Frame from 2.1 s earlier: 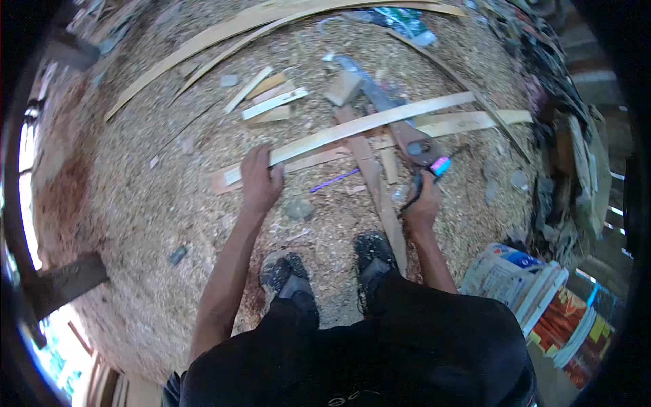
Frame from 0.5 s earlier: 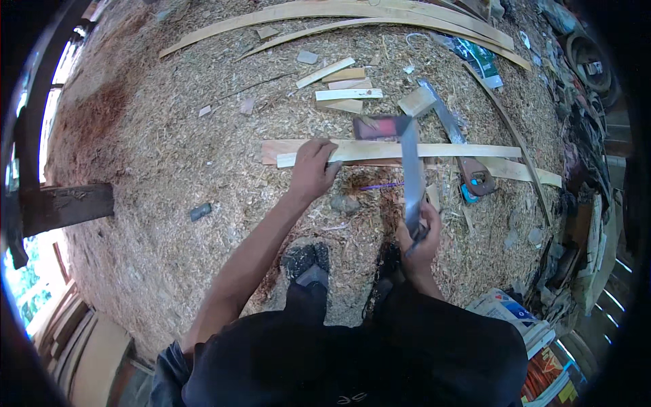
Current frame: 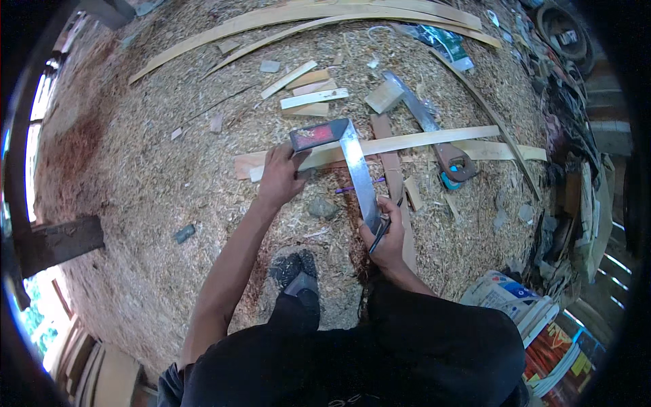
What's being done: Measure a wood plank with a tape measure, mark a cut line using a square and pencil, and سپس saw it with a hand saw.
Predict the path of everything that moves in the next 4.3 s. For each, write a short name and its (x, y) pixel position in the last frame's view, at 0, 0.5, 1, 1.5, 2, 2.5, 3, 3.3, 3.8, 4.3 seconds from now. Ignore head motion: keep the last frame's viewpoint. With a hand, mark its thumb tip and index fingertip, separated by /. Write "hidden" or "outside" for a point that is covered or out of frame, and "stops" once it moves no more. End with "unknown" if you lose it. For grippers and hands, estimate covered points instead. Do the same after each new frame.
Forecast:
long pale wood plank: (378, 146) (419, 148) (433, 136) (388, 136) (388, 136) (388, 136) (388, 136) (388, 136) (388, 136) (388, 130)
brown wood slat: (393, 178) (393, 178) (393, 178) (393, 178) (401, 197) (381, 193) (328, 178) (300, 179) (303, 162) (315, 162)
metal try square with red label: (356, 163) (398, 156) (441, 154) (432, 153) (440, 150) (429, 146) (403, 143) (399, 144) (387, 143) (386, 147)
black pencil: (381, 234) (410, 229) (438, 224) (434, 224) (437, 224) (428, 225) (412, 227) (411, 226) (404, 225) (405, 224)
left hand: (311, 173)/(307, 150) (349, 167)/(347, 150) (385, 116)/(376, 91) (375, 135)/(368, 105) (382, 186)/(395, 171) (360, 196)/(364, 171) (306, 184)/(296, 158) (274, 188)/(262, 161) (277, 178)/(263, 156) (318, 147)/(313, 125)
right hand: (361, 223)/(379, 199) (390, 217)/(411, 197) (423, 209)/(444, 194) (416, 210)/(436, 193) (421, 209)/(442, 192) (410, 207)/(434, 189) (390, 211)/(416, 188) (388, 213)/(413, 189) (381, 213)/(405, 188) (382, 214)/(406, 189)

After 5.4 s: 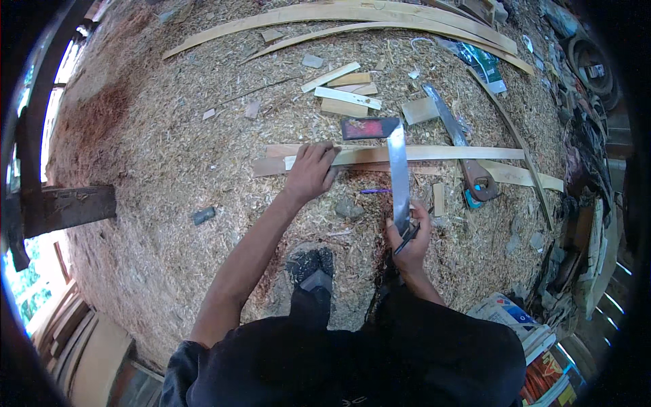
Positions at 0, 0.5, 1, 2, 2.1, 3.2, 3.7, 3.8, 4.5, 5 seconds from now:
long pale wood plank: (410, 153) (408, 154) (429, 170) stops
metal try square with red label: (398, 163) (385, 156) (409, 159) (396, 159) (398, 156) (395, 155) (416, 155) (417, 155) (403, 157) (376, 163)
black pencil: (411, 233) (400, 225) (414, 234) (409, 222) (410, 222) (405, 225) (417, 226) (417, 226) (406, 230) (385, 228)
purple pen: (376, 191) (376, 191) (376, 191) (376, 191) (376, 191) (376, 191) (376, 191) (389, 187) (364, 171) (348, 170)
round grey stone: (349, 209) (349, 209) (349, 209) (355, 215) (355, 214) (279, 218) (263, 219) stops
left hand: (339, 168)/(338, 148) (331, 170)/(326, 146) (354, 171)/(353, 150) (363, 221)/(361, 183) (362, 220)/(362, 183) (287, 238)/(277, 197) (380, 224)/(381, 185) (382, 233)/(388, 197) (363, 182)/(359, 158) (350, 162)/(339, 139)
right hand: (391, 223)/(412, 202) (378, 216)/(398, 194) (396, 219)/(416, 201) (389, 213)/(408, 194) (390, 213)/(411, 193) (387, 214)/(409, 193) (398, 213)/(422, 195) (401, 215)/(424, 197) (390, 216)/(412, 198) (369, 220)/(388, 199)

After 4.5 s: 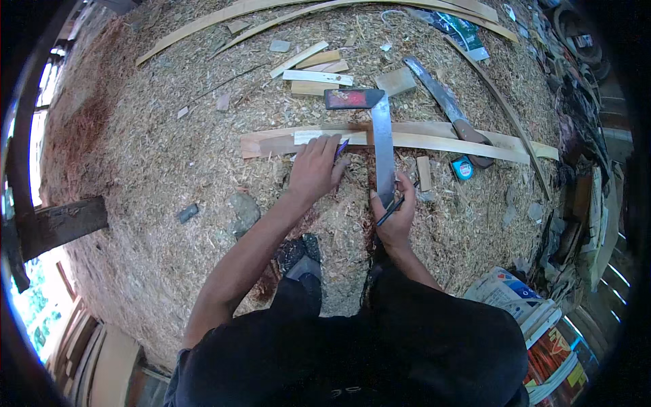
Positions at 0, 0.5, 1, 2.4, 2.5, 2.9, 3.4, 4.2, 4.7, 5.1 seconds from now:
metal try square with red label: (382, 133) (355, 142) (353, 141) (359, 144) stops
black pencil: (393, 209) (371, 208) (361, 186) (365, 191) (364, 191) (365, 191) (365, 191) (381, 192) (386, 168) (385, 160)
purple pen: (341, 151) (321, 151) (300, 151) stops
left hand: (343, 162)/(337, 139) (326, 143)/(312, 121) (343, 150)/(342, 129) (359, 155)/(361, 129) stops
right hand: (374, 195)/(397, 174) (354, 201)/(372, 178) (348, 188)/(363, 157) (349, 193)/(364, 164) (348, 193)/(363, 164) (349, 192)/(363, 165) (349, 191)/(363, 165) (363, 184)/(382, 160) (377, 153)/(378, 142) (374, 149)/(374, 139)

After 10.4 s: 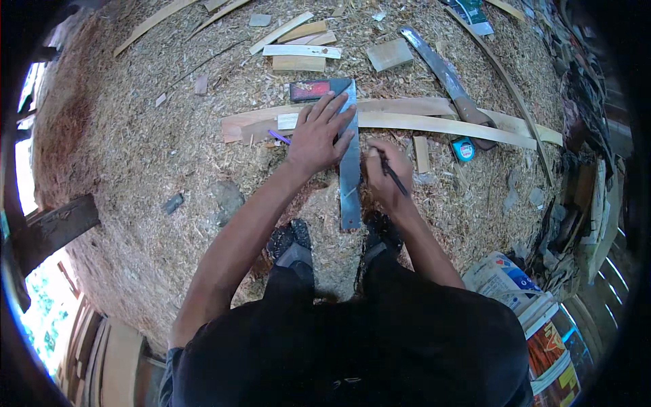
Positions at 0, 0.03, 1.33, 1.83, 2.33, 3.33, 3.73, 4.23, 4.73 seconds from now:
long pale wood plank: (411, 121) (411, 121) (411, 121) (411, 121) (415, 120) (412, 117) (404, 109) (417, 114) (422, 113)
metal try square with red label: (351, 122) (349, 121) (421, 162) (420, 174) stops
black pencil: (392, 173) (394, 173) (431, 210) (429, 203) (440, 178) stops
hand saw with wooden handle: (452, 82) (452, 82) (452, 82) (452, 82) (452, 80) (496, 41) (489, 72) (389, 139) (442, 158)
left hand: (351, 132)/(354, 104) (351, 131)/(354, 104) (329, 156)/(328, 127) (358, 169)/(361, 136) (351, 134)/(348, 107) (349, 129)/(347, 108) (347, 127)/(345, 105) (341, 131)/(345, 108) (347, 127)/(347, 107)
right hand: (369, 151)/(368, 140) (374, 149)/(373, 139) (408, 204)/(435, 182) (409, 204)/(434, 179) (462, 114)/(471, 106) (482, 65)/(494, 63) (489, 111)/(474, 93) (376, 194)/(382, 172) (426, 205)/(441, 188)

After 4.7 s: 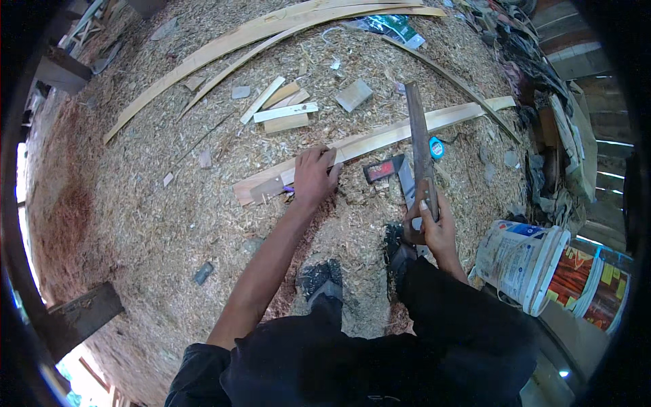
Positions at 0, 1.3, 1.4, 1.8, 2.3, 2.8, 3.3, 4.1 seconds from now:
hand saw with wooden handle: (422, 163) (362, 184) (361, 186) (361, 187) (359, 188) (381, 191) (413, 147) (422, 134)
right hand: (423, 205)/(429, 187) (371, 238)/(376, 237) (368, 239)/(373, 244) (373, 242)/(379, 252) (373, 242)/(379, 252) (377, 239)/(379, 240) (401, 184)/(411, 186) (370, 141)/(376, 128)

